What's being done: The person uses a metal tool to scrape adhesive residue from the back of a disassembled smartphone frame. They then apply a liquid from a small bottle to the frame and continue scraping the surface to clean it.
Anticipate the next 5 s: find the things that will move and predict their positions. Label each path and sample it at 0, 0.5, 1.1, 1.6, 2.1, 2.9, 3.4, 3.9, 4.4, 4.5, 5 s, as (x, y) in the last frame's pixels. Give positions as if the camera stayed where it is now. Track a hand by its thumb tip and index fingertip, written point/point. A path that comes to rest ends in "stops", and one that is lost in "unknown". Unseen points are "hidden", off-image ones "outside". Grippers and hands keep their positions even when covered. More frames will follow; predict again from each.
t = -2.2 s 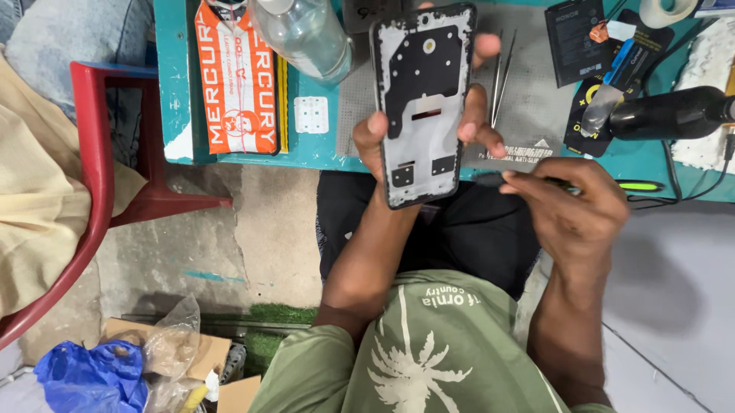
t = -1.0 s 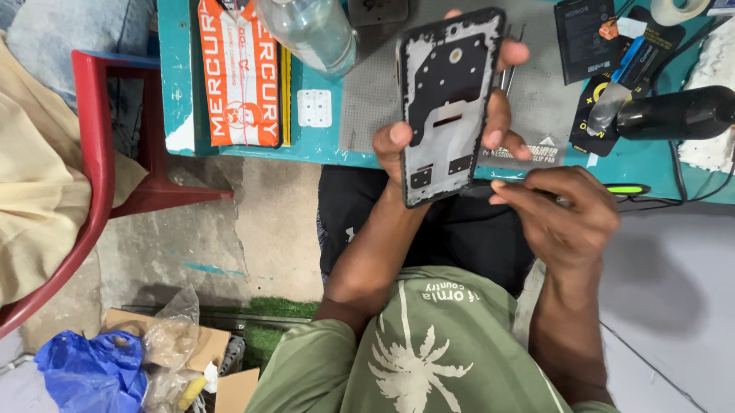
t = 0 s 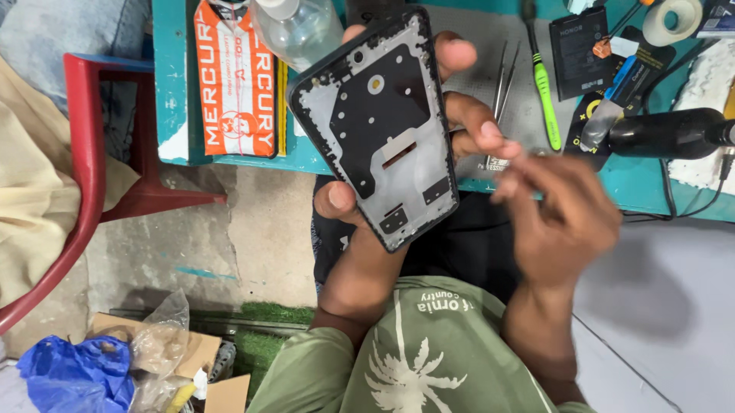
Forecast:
disassembled smartphone frame: (382, 132) (376, 145) (399, 159) (450, 171) (478, 198) (487, 207) (372, 193) (402, 169) (420, 143) (424, 141) (426, 143)
metal tweezers: (503, 85) (503, 85) (503, 85) (503, 85) (503, 85) (503, 85) (503, 85) (503, 108) (513, 159) (504, 162) (524, 170)
left hand: (340, 194)/(365, 42) (327, 193)/(424, 63) (350, 214)/(438, 107) (365, 244)/(425, 181) (377, 252)/(427, 182) (391, 254)/(409, 176) (403, 237)/(349, 139) (428, 210)/(385, 174) (441, 190)/(406, 130) (440, 184)/(411, 121) (437, 185)/(416, 120)
right hand: (512, 170)/(521, 148) (452, 232)/(477, 221) (460, 231)/(463, 238) (456, 244)/(459, 254) (466, 255)/(461, 266) (424, 262)/(426, 271) (520, 186)/(530, 183) (489, 131)/(507, 124) (504, 192)/(526, 165) (495, 198)/(517, 170) (490, 183)/(509, 164)

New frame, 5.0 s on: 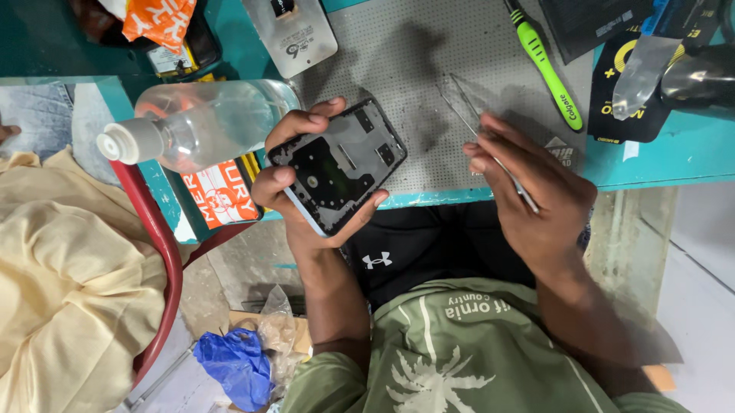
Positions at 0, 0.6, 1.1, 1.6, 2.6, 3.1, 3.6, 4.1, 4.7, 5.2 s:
disassembled smartphone frame: (339, 168) (366, 164) (375, 155) (380, 157) (376, 158) (374, 162) (381, 163) (389, 156) (383, 160) (421, 169)
metal tweezers: (491, 143) (533, 144) (545, 159) (485, 214) (475, 212) (491, 217) (485, 219) (470, 216) (479, 197) (469, 206)
left hand: (390, 192)/(289, 170) (410, 207)/(332, 171) (418, 195)/(346, 166) (424, 191)/(358, 162) (425, 187)/(363, 152) (420, 198)/(371, 144) (418, 201)/(356, 189) (402, 202)/(368, 153) (360, 205)/(384, 139) (413, 238)/(409, 159)
right hand: (473, 159)/(484, 133) (474, 115)/(483, 90) (492, 161)/(502, 121) (461, 214)/(463, 179) (454, 214)/(457, 180) (467, 215)/(472, 181) (463, 217)/(468, 181) (452, 216)/(459, 180) (463, 205)/(468, 168) (451, 216)/(463, 171)

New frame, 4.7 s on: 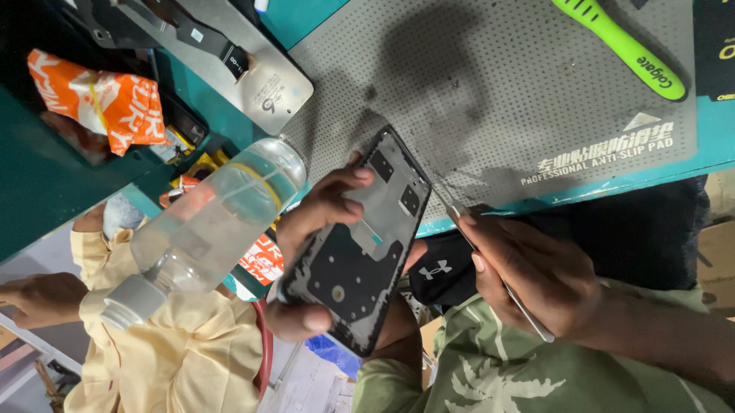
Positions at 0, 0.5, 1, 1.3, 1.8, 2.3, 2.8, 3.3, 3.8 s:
disassembled smartphone frame: (361, 239) (401, 249) (359, 242) (356, 242) (357, 239) (361, 241) (374, 244) (370, 243) (366, 243)
metal tweezers: (488, 256) (483, 257) (478, 263) (479, 264) (480, 263) (484, 262) (477, 268) (469, 265) (482, 265)
left hand: (337, 308)/(363, 206) (393, 349)/(389, 234) (323, 315)/(350, 210) (320, 313)/(349, 209) (320, 315)/(351, 209) (327, 319)/(353, 214) (368, 321)/(367, 214) (359, 319)/(359, 216) (337, 326)/(356, 217)
right hand: (480, 248)/(474, 214) (469, 259)/(471, 212) (472, 253)/(472, 223) (474, 254)/(474, 225) (472, 252)/(474, 224) (475, 252)/(473, 222) (470, 258)/(469, 225) (466, 256)/(463, 223) (475, 253)/(475, 223)

